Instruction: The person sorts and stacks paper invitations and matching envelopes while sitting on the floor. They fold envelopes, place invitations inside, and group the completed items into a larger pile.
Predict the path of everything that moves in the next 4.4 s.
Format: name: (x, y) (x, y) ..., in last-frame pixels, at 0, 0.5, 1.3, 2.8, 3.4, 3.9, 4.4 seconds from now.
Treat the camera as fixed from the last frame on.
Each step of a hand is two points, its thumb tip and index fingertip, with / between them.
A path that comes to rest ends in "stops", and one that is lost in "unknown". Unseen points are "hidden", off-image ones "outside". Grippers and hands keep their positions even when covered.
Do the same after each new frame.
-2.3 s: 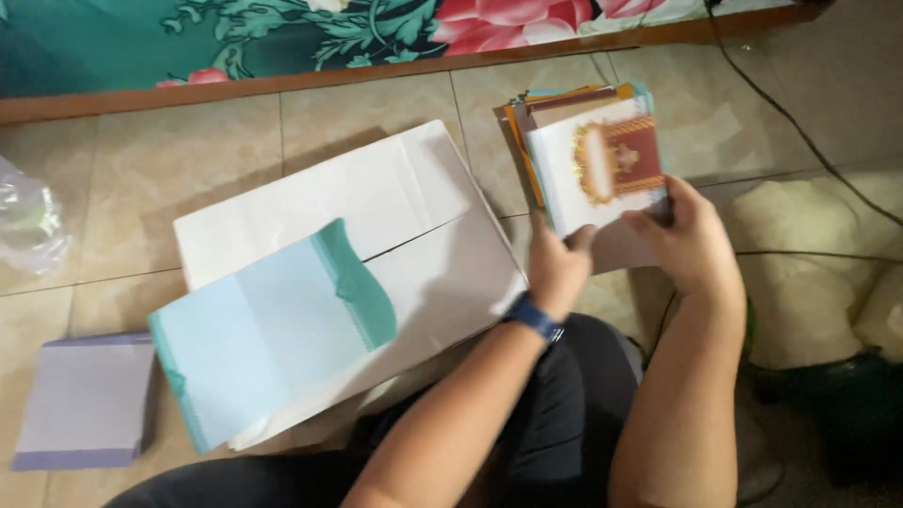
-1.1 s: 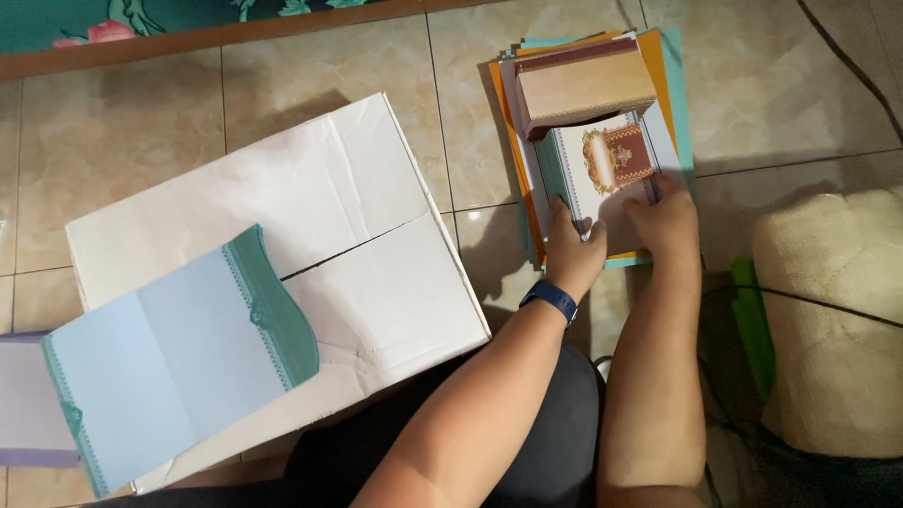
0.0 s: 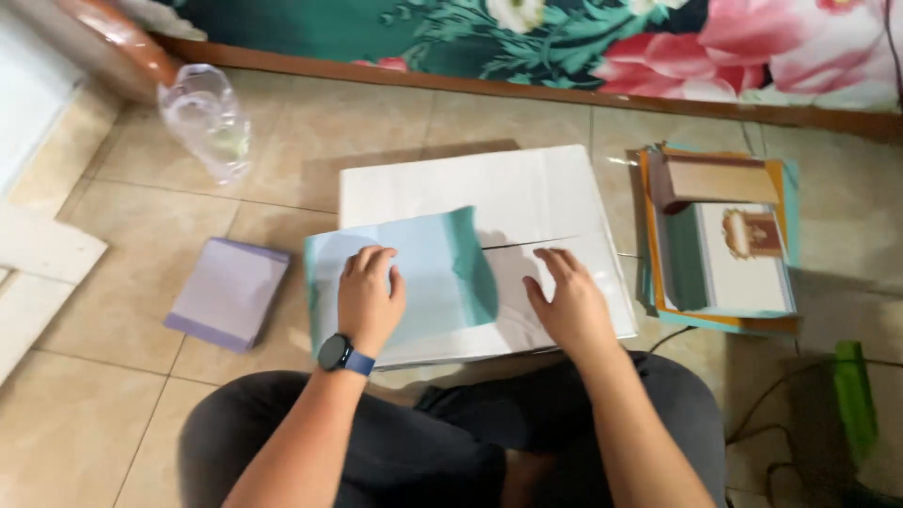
white crested invitation with blue inside: (401, 279) (409, 275) (419, 286) (412, 283) (413, 254) (430, 266) (425, 275)
left hand: (392, 270)/(395, 255) (372, 266)/(322, 229) (449, 294)/(467, 244) (449, 293)/(463, 269) (449, 262)/(435, 253) (418, 255)/(397, 244) (416, 270)/(402, 233)
right hand: (531, 281)/(536, 252) (475, 284)/(496, 251) (491, 295)/(487, 280) (476, 354)/(491, 319) (473, 313)/(464, 284) (448, 301)/(470, 268) (422, 242)/(432, 204)

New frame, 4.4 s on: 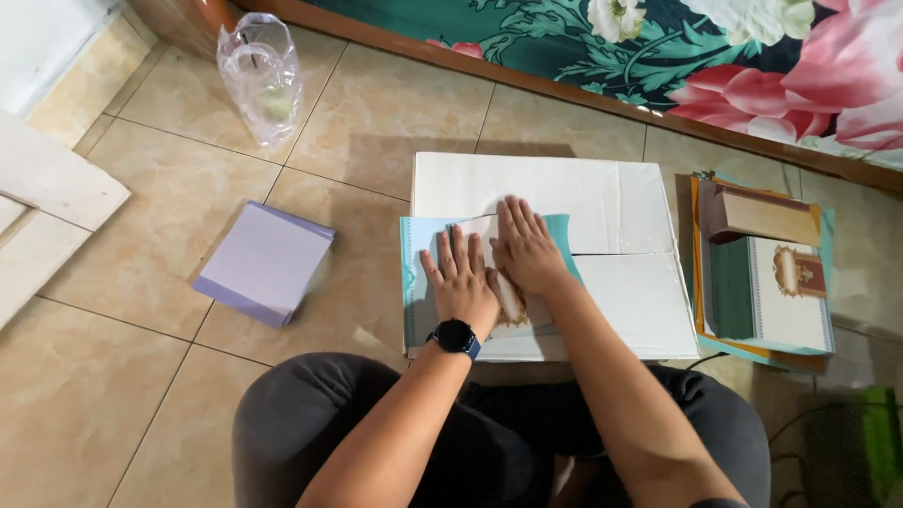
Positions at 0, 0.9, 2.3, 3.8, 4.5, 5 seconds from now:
white crested invitation with blue inside: (497, 277) (573, 273) (645, 231) stops
white crested invitation with blue inside: hidden hidden (483, 280) (482, 284) (528, 257) (510, 282)
left hand: (490, 271)/(476, 232) (519, 273)/(507, 228) (533, 304)/(548, 257) (539, 305)/(538, 270) (543, 264)/(539, 249) (510, 276)/(505, 236)
right hand: (493, 243)/(503, 204) (557, 312)/(558, 294) (555, 336)/(549, 283) (560, 342)/(563, 330) (569, 317)/(562, 311) (529, 320)/(534, 281)

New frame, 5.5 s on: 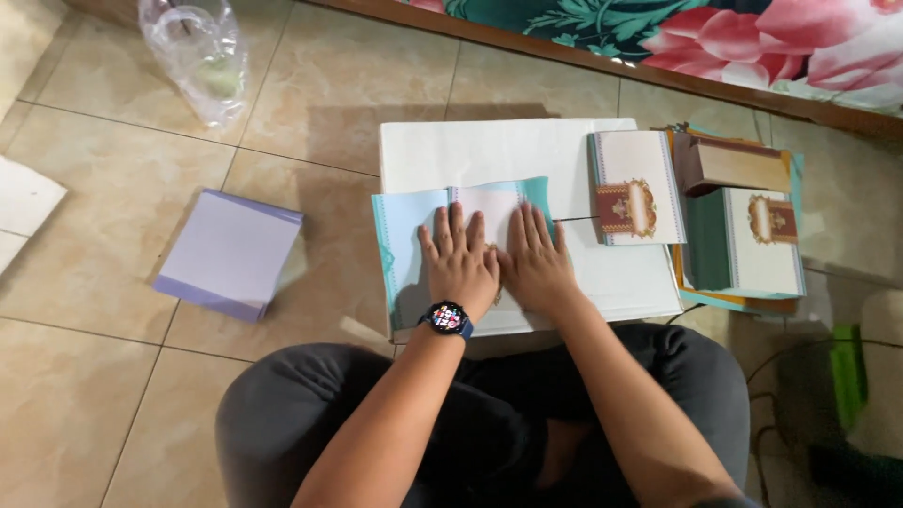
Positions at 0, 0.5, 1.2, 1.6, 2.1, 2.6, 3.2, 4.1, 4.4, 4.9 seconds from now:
white crested invitation with blue inside: (487, 251) (492, 248) (517, 228) (613, 170) (656, 191) stops
left hand: (493, 252)/(479, 214) (484, 250)/(476, 212) (502, 237)/(494, 213) (503, 234)/(502, 215) (537, 288)/(540, 256) (523, 264)/(525, 235) (508, 271)/(521, 245) (507, 267)/(513, 241) (505, 269)/(513, 241) (508, 274)/(516, 231)
right hand: (496, 256)/(515, 214) (509, 270)/(547, 234) (539, 257)/(539, 243) (630, 231)/(644, 228) (568, 251)/(590, 233) (543, 288)/(559, 243) (546, 281)/(524, 256) (530, 273)/(552, 249) (529, 269)/(547, 252) (526, 253)/(536, 254)

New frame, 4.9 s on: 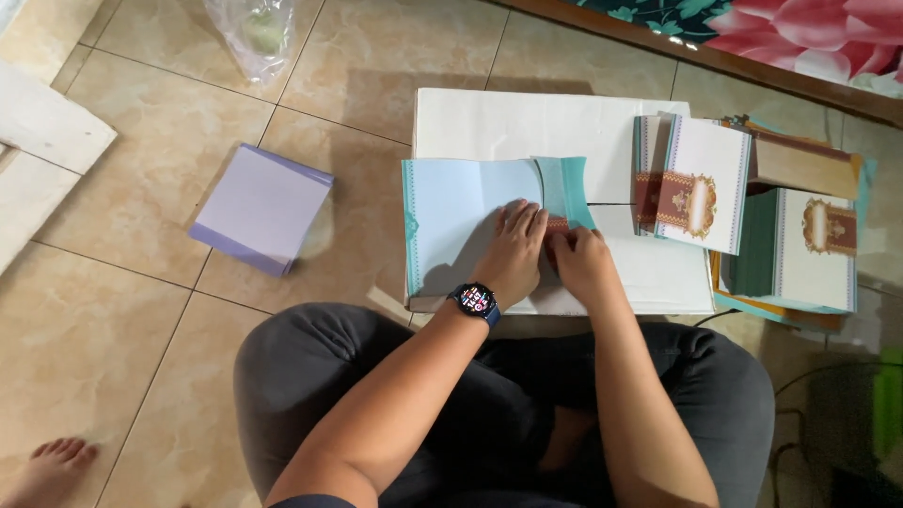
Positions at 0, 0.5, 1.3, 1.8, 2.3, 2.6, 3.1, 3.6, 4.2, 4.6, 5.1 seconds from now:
white crested invitation with blue inside: (487, 229) (487, 229) (493, 232) (516, 217) (500, 237) (495, 236) (493, 240) (457, 227) (574, 232) (701, 194) (723, 186)
left hand: (532, 256)/(545, 212) (542, 261)/(552, 217) (578, 266)/(571, 265) (508, 226)/(496, 226) (504, 229)/(497, 193) (500, 226)/(493, 188) (485, 225)/(457, 216) (449, 210)/(423, 205) (530, 224)/(516, 216) (542, 242)/(554, 219) (578, 289)/(570, 235)
right hand: (553, 237)/(563, 239) (576, 235)/(586, 233) (577, 237)/(570, 231) (523, 285)/(521, 255) (514, 255)/(524, 212) (505, 282)/(521, 237) (507, 312)/(524, 271) (460, 325)/(477, 267) (586, 270)/(599, 241) (697, 247)/(726, 217) (622, 235)/(637, 222)

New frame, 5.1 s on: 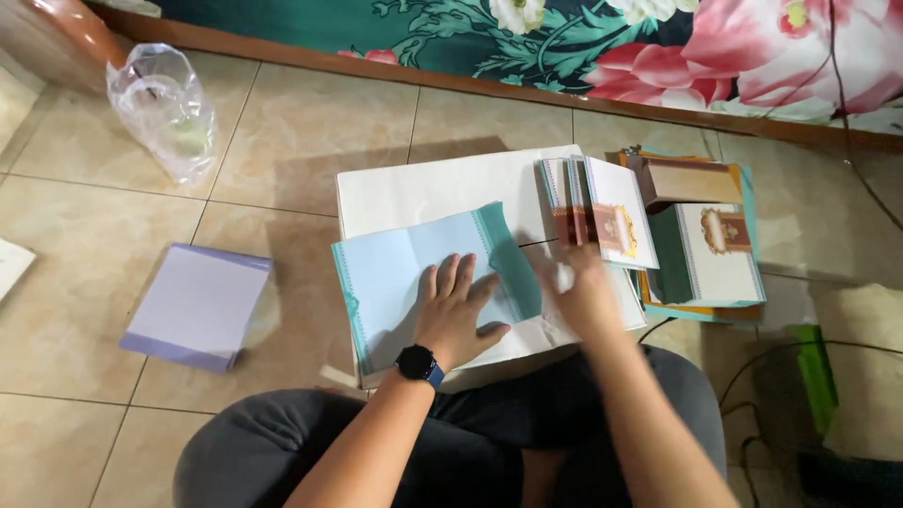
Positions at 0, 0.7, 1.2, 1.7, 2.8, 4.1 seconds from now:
white crested invitation with blue inside: (618, 213) (612, 206) (580, 208) (573, 212) stops
white crested invitation with blue inside: (436, 285) (430, 283) (433, 284) (426, 287) (410, 287) (403, 290)
left hand: (510, 327)/(496, 277) (500, 322)/(488, 271) (504, 321)/(491, 273) (499, 328)/(490, 275) (470, 327)/(471, 274) (469, 302)/(462, 279)
right hand: (545, 269)/(556, 255) (661, 205)/(676, 202) (592, 218)/(608, 201) (499, 295)/(525, 274) (477, 306)/(480, 274) (495, 310)/(470, 276)

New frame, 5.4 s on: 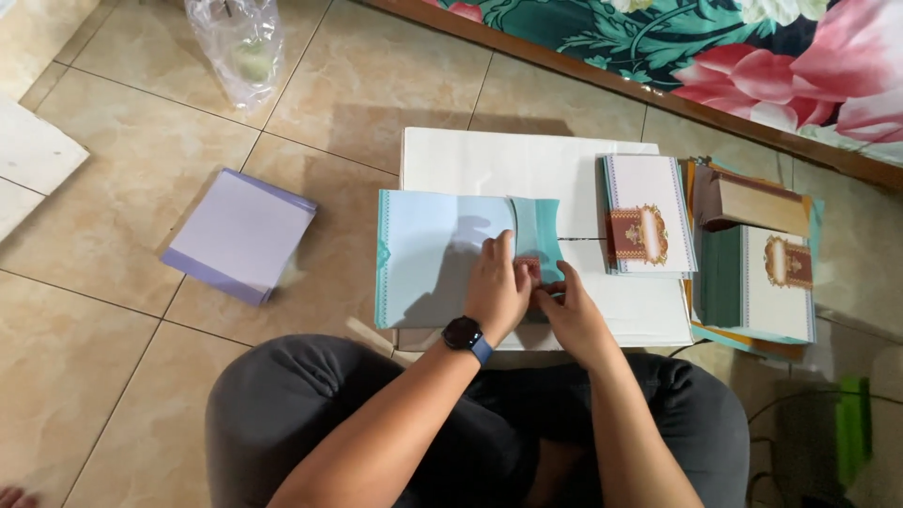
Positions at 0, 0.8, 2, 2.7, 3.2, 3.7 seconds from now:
white crested invitation with blue inside: (463, 260) (481, 253) (479, 258) (486, 243) (664, 207) (656, 212)
left hand: (520, 269)/(511, 233) (460, 260)/(433, 205) (480, 244)/(461, 204) (480, 233)/(454, 196) (490, 245)/(466, 209) (535, 280)/(537, 248)
right hand: (538, 294)/(557, 263) (521, 299)/(521, 278) (512, 272)/(536, 246) (494, 274)/(507, 267) (680, 232)/(702, 209) (551, 288)/(578, 268)

